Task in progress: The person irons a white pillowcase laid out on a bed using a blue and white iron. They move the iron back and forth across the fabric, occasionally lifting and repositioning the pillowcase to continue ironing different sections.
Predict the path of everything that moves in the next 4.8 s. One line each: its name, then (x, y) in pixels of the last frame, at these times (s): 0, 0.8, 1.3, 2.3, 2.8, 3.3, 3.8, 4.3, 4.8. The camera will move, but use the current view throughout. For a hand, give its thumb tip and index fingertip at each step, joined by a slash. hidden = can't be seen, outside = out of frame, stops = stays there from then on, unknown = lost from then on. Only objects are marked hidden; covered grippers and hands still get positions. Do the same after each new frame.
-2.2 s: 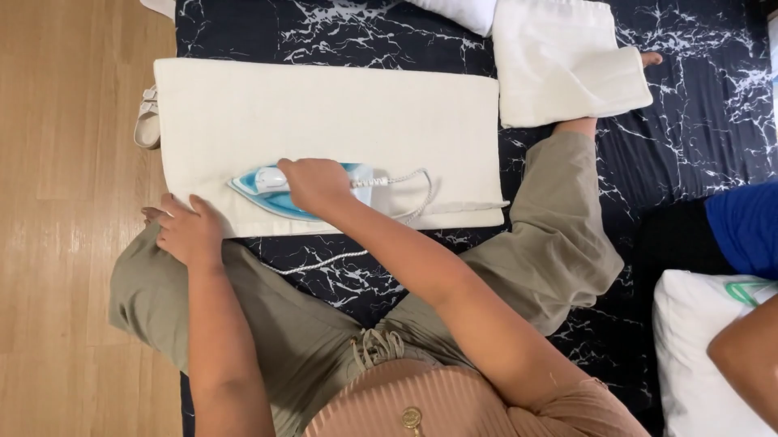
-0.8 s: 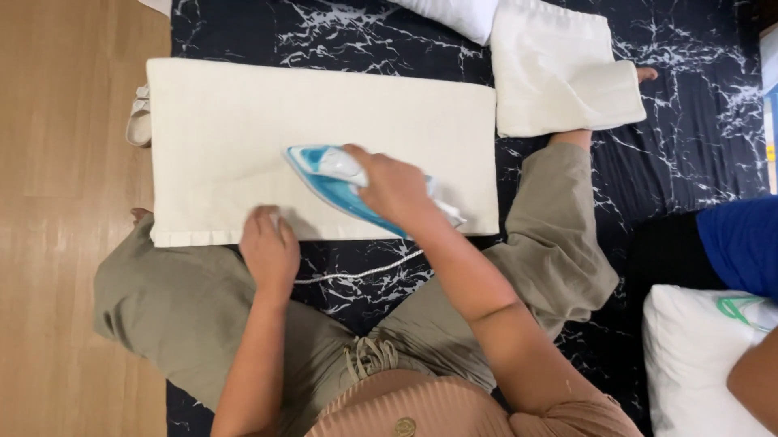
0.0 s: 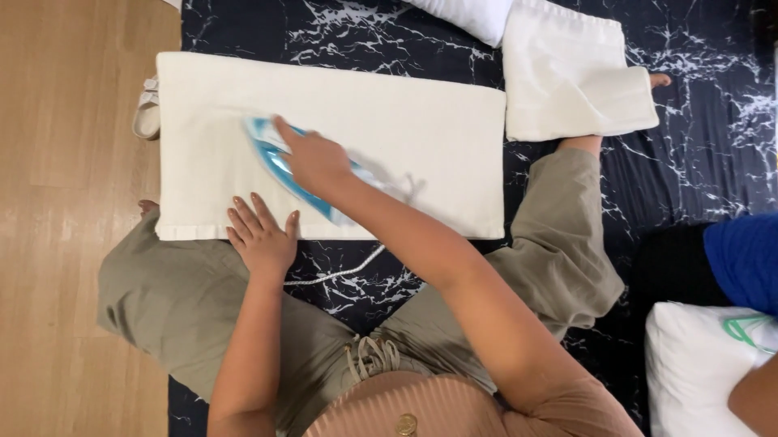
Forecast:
blue and white iron: (309, 170) (283, 129) (367, 204) (317, 147) (376, 205) (235, 116) (316, 178) (316, 193) (306, 190)
white pillowcase: (332, 149) (332, 149) (332, 149) (332, 149) (332, 149) (332, 149) (332, 149) (368, 174) (370, 170)
left hand: (296, 213)/(252, 196) (309, 216)/(264, 205) (305, 216)/(261, 202) (303, 216)/(260, 203) (270, 209)/(230, 198) (276, 208)/(232, 198) (273, 224)/(234, 200) (206, 214)/(192, 228) (190, 209)/(189, 215)
right hand: (281, 155)/(278, 120) (249, 113)/(243, 76) (357, 193)/(358, 156) (298, 129)/(290, 82) (394, 211)/(382, 175) (235, 104)/(197, 73) (335, 183)/(305, 155) (323, 191)/(286, 174) (313, 191)/(264, 167)

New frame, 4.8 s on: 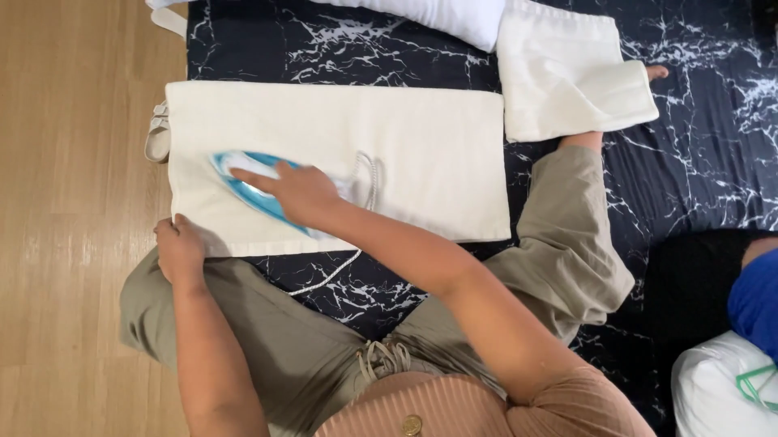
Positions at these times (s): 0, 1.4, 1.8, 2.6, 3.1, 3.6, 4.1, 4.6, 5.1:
blue and white iron: (277, 191) (504, 147) (407, 169) (379, 180) (354, 111) (406, 180) (385, 108) (421, 185) (409, 111)
white pillowcase: (338, 168) (315, 159) (328, 149) stops
left hand: (175, 217)/(175, 224) (470, 220)/(474, 193) (309, 222)/(283, 197) (289, 188)/(272, 167) (285, 187)/(269, 165) stops
right hand: (284, 191)/(234, 170) (509, 181)/(568, 137) (426, 192)/(421, 160) (391, 193)/(374, 151) (360, 111)/(351, 67) (407, 188)/(407, 147) (382, 101)/(387, 59) (428, 193)/(431, 153) (413, 107)/(416, 67)

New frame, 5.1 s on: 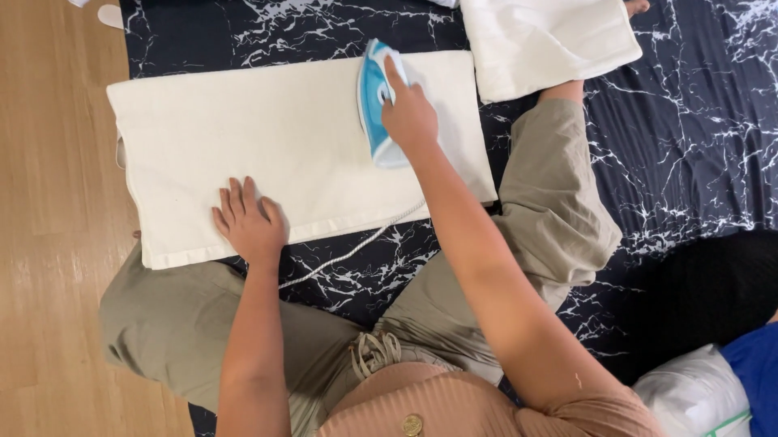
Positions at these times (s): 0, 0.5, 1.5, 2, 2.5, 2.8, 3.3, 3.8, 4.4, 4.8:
blue and white iron: (387, 104) (412, 186) (416, 183) (414, 108) (440, 175) (429, 125) (448, 119) (454, 126) (461, 166) (464, 177)
left hand: (262, 200)/(249, 179) (260, 201)/(248, 180) (259, 205)/(242, 184) (260, 203)/(244, 182) (259, 206)/(242, 186) (259, 207)/(244, 186) (260, 203)/(247, 183) (378, 225)/(366, 195) (383, 224)/(380, 197) (388, 236)/(380, 197)
right hand: (390, 100)/(388, 57) (414, 195)/(420, 156) (418, 191)/(418, 146) (416, 102)/(429, 58) (444, 180)/(456, 138) (431, 130)/(446, 87) (460, 126)/(470, 75) (457, 117)/(478, 79) (460, 156)/(479, 118) (469, 159)/(492, 126)

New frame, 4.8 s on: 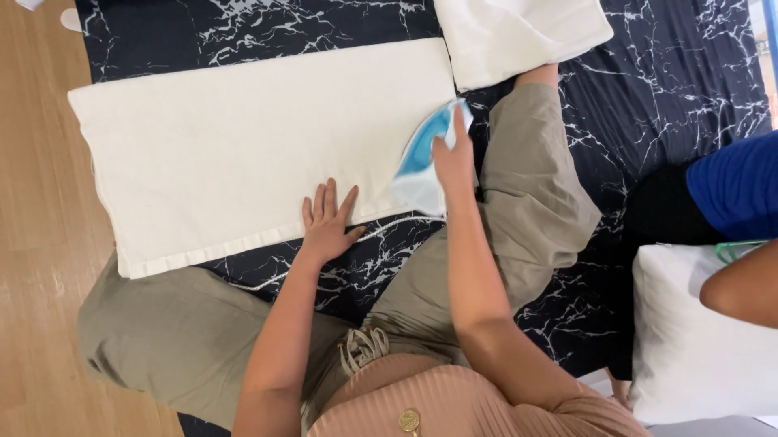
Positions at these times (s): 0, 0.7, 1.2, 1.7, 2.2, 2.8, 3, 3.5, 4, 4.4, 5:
blue and white iron: (436, 160) (450, 180) (443, 199) (392, 162) (334, 168) (354, 202) (335, 207) (325, 224) (389, 199) (386, 187) (417, 108)
left hand: (366, 225)/(356, 187) (365, 227)/(355, 187) (364, 225)/(355, 188) (292, 213)/(290, 198) (215, 208)/(194, 192) (214, 208)/(195, 192) (212, 209)/(195, 193) (213, 212)/(197, 194) (311, 241)/(316, 212) (315, 239)/(321, 213) (392, 208)/(403, 187)
right hand: (439, 141)/(461, 107) (463, 157)/(488, 135) (451, 178)/(484, 153) (394, 182)/(379, 130) (315, 185)/(319, 155) (348, 224)/(341, 199) (324, 230)/(318, 202) (311, 248)/(308, 220) (386, 207)/(392, 172) (383, 195)/(393, 162) (423, 126)/(449, 96)

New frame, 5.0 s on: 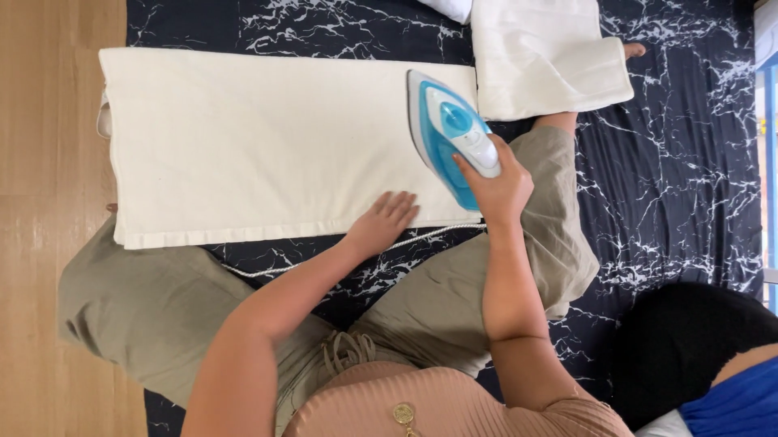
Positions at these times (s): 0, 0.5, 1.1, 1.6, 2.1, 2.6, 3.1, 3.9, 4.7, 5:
blue and white iron: (453, 137) (452, 139) (418, 159) (403, 176) (306, 165) (351, 199) (285, 137) (311, 119) (360, 195) (341, 159)
white pillowcase: (295, 146) (295, 146) (311, 140) (318, 146) (302, 162) stops
left hand: (403, 227)/(418, 207) (424, 229)/(435, 213) (151, 186)/(124, 204) (143, 207)/(99, 210) (242, 185)/(206, 173) (242, 189)/(206, 173) (235, 187)/(201, 170) (234, 184)/(198, 166) (272, 181)/(247, 155) (271, 185)/(247, 159)
right hand: (456, 156)/(486, 133) (455, 154)/(486, 133) (415, 168)/(435, 143) (400, 183)/(413, 156) (281, 170)/(291, 139) (334, 204)/(349, 176) (255, 118)/(245, 85) (285, 99)/(285, 68) (352, 184)/(353, 145) (325, 141)/(327, 104)

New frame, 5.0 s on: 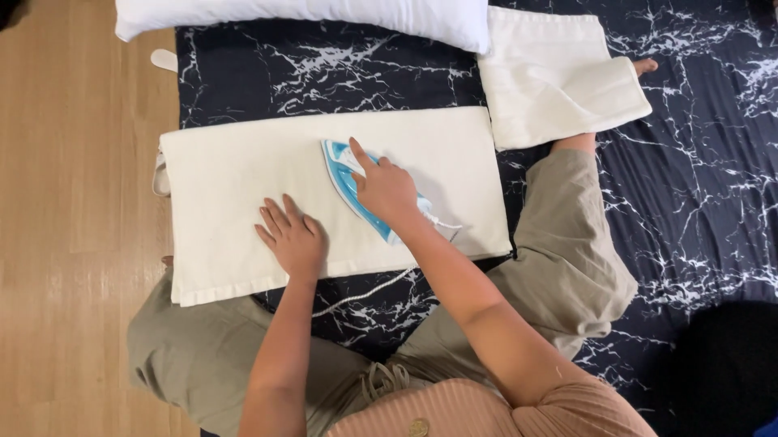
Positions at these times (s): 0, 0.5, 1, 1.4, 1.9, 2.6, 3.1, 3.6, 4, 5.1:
blue and white iron: (370, 188) (353, 164) (403, 213) (369, 141) (431, 222) (415, 148) (458, 219) (446, 140) (471, 203) (488, 202)
right hand: (354, 174)/(353, 141) (338, 145)/(336, 110) (395, 200)/(399, 165) (360, 114)/(367, 80) (429, 217)/(437, 182) (412, 123)/(421, 88) (456, 204)/(469, 175) (446, 116)/(459, 86) (474, 184)/(493, 157) (487, 190)/(511, 156)

